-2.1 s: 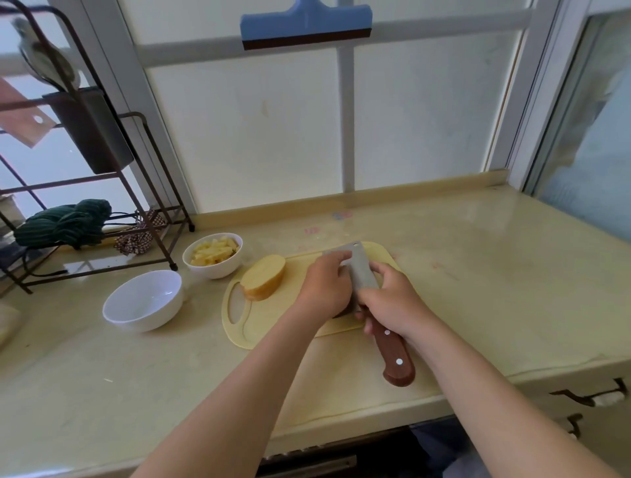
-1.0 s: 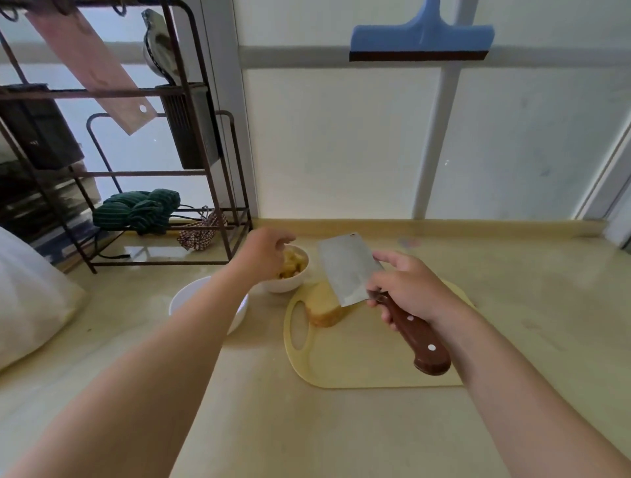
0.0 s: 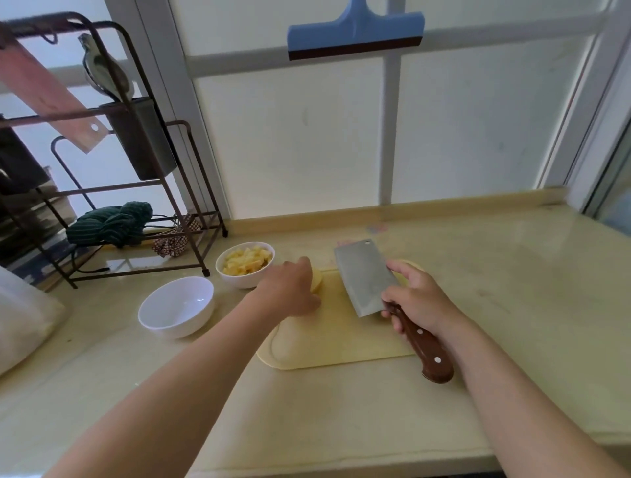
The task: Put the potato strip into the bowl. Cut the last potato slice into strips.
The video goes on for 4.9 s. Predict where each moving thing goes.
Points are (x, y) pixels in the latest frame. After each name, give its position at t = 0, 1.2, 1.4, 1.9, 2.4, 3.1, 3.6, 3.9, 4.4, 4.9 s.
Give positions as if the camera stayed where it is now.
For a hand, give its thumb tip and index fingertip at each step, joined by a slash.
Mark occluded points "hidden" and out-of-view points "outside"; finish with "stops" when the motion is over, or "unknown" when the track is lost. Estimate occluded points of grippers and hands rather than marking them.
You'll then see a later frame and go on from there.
cleaver with brown handle: (371, 284) (407, 270) (406, 270) (404, 269) (409, 283) (398, 282) (397, 292) (391, 289) (376, 274) (388, 282)
thick potato slice: (309, 281) (361, 295) (363, 299) (369, 301) (380, 312) stops
left hand: (312, 295)/(301, 278) (357, 291)/(348, 291) (356, 292)/(340, 297) (379, 328)/(378, 291) (392, 327)/(389, 304) (381, 323)/(388, 305) (381, 323)/(384, 305) (382, 324)/(387, 306) (381, 323)/(387, 308) (377, 323)/(374, 315)
right hand: (389, 299)/(379, 260) (418, 285)/(419, 251) (419, 285)/(419, 253) (419, 283)/(419, 253) (427, 290)/(411, 243) (416, 290)/(388, 239) (417, 302)/(387, 248) (412, 308)/(378, 247) (393, 300)/(368, 243) (410, 295)/(379, 241)

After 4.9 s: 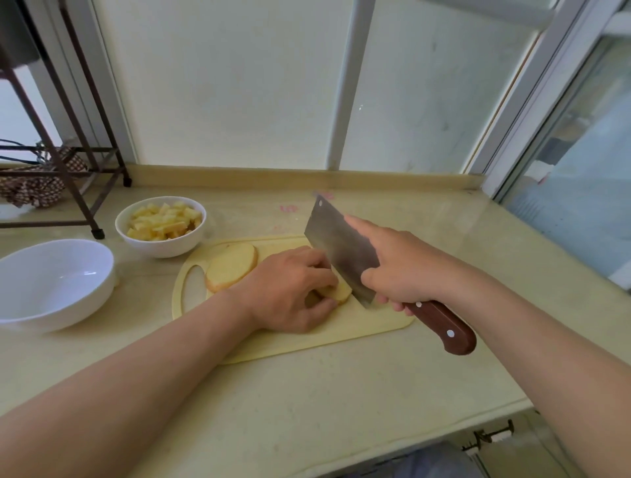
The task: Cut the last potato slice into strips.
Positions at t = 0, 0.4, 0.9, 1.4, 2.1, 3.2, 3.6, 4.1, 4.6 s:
cleaver with brown handle: (350, 256) (353, 261) (359, 273) (335, 257) (335, 253) (339, 263) (342, 270) (326, 254) (333, 264)
left hand: (336, 302)/(329, 292) (334, 302)/(333, 289) (336, 302)/(335, 286) (331, 298)/(333, 286) (329, 298)/(332, 287) (327, 295)/(323, 287) (327, 295)/(324, 287) (327, 293)/(322, 287) (320, 292)/(318, 284)
right hand: (375, 272)/(342, 209) (378, 276)/(339, 210) (386, 292)/(343, 223) (356, 281)/(326, 214) (353, 269)/(326, 208) (360, 285)/(325, 214) (368, 292)/(326, 220) (343, 274)/(318, 211) (353, 280)/(322, 218)

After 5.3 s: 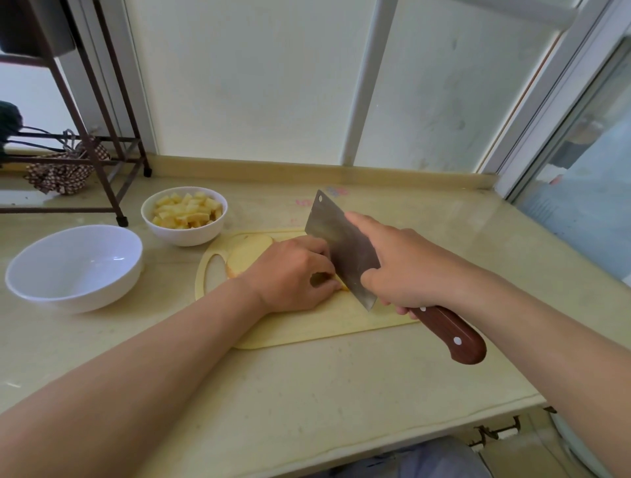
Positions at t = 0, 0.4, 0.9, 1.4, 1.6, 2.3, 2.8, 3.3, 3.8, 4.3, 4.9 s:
cleaver with brown handle: (350, 254) (352, 258) (350, 259) (338, 249) (345, 258) (385, 243) (387, 258) (379, 258) stops
thick potato slice: (336, 281) (336, 281) (336, 281) (336, 281) (336, 281) (336, 281) (336, 281) (359, 256) (364, 258) (370, 265) (362, 273)
left hand: (338, 282)/(332, 281) (338, 281)/(333, 280) (328, 277)/(332, 281) (331, 273)/(333, 281) (335, 274)/(334, 281) (332, 277)/(329, 278) (340, 284)/(339, 239) (376, 304)/(341, 221) (370, 288)/(342, 234) (378, 288)/(341, 252) (336, 287)/(335, 249)
right hand: (373, 271)/(341, 204) (376, 275)/(338, 210) (377, 282)/(337, 213) (359, 271)/(327, 208) (367, 280)/(334, 215) (404, 259)/(391, 206) (405, 275)/(390, 223) (394, 277)/(381, 225) stops

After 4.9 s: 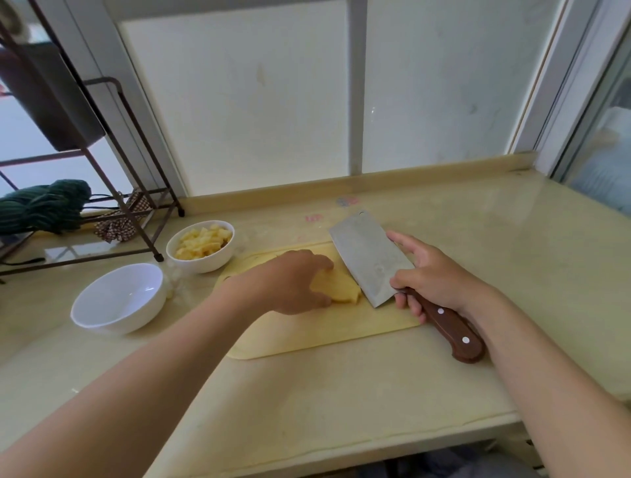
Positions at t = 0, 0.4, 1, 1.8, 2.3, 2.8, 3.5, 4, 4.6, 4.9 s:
cleaver with brown handle: (378, 263) (380, 258) (370, 242) (410, 246) (409, 247) (408, 250) (407, 250) (404, 251) (403, 250) (398, 250)
potato strip: hidden hidden (380, 282) (374, 270) (376, 265) (336, 263) (344, 264) stops
left hand: (332, 297)/(332, 260) (336, 289)/(314, 269) (318, 216)/(356, 221) (364, 258)/(376, 252) (358, 253)/(358, 256) (317, 257)/(314, 262) (338, 294)/(342, 262) (341, 288)/(341, 258) (343, 285)/(344, 269) (342, 288)/(346, 271)
right hand: (394, 283)/(377, 231) (395, 277)/(382, 227) (387, 262)/(379, 216) (423, 267)/(419, 216) (423, 267)/(415, 216) (422, 270)/(407, 217) (421, 270)/(408, 217) (418, 271)/(406, 217) (418, 272)/(404, 219) (415, 269)/(398, 213)

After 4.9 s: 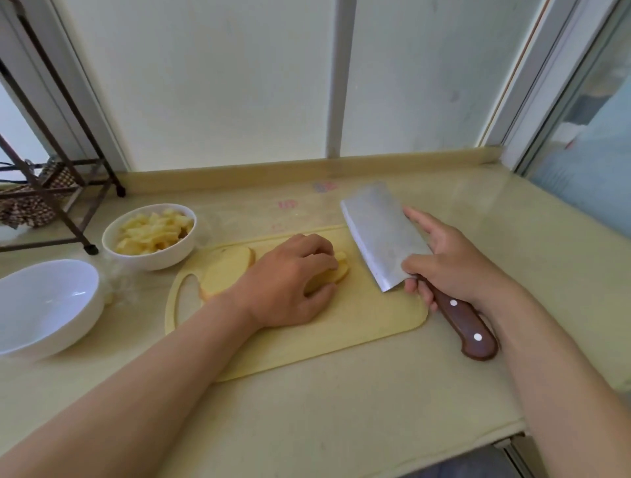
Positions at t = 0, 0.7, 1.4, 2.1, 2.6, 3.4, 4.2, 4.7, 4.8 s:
cleaver with brown handle: (390, 244) (351, 240) (338, 243) (342, 242) (343, 238) (347, 249) (323, 241) (330, 243) (331, 240)
left hand: (330, 287)/(333, 267) (333, 282)/(330, 279) (330, 285)/(334, 278) (320, 291)/(327, 280) (320, 291)/(326, 282) (320, 289)/(326, 278) (314, 294)/(324, 274) (311, 294)/(320, 280) (311, 293)/(320, 281)
right hand: (409, 265)/(392, 202) (380, 260)/(341, 187) (365, 266)/(329, 204) (366, 259)/(332, 195) (370, 254)/(334, 184) (374, 268)/(334, 196) (348, 266)/(313, 200) (357, 260)/(324, 195) (358, 256)/(322, 190)

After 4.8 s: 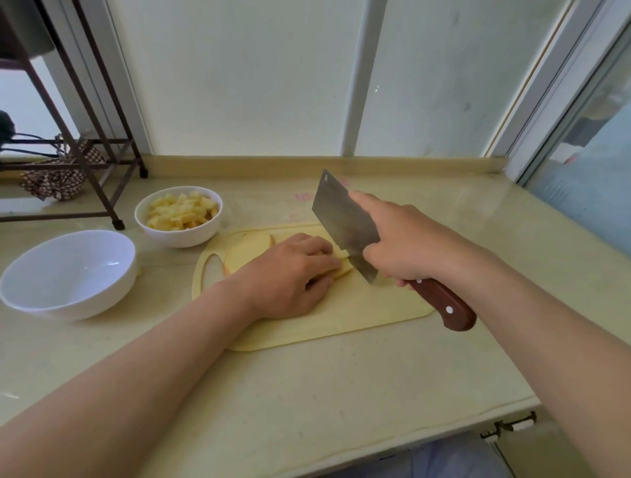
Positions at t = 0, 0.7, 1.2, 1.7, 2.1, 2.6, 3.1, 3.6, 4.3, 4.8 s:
cleaver with brown handle: (352, 230) (351, 232) (353, 238) (353, 244) (346, 245) (340, 235) (343, 235) (345, 230) (351, 240) (345, 244)
right hand: (377, 246)/(346, 183) (378, 253)/(341, 184) (382, 257)/(343, 187) (379, 261)/(341, 194) (374, 272)/(338, 205) (368, 262)/(334, 194) (368, 254)/(337, 191) (373, 251)/(339, 180) (381, 260)/(339, 190) (375, 269)/(333, 200)

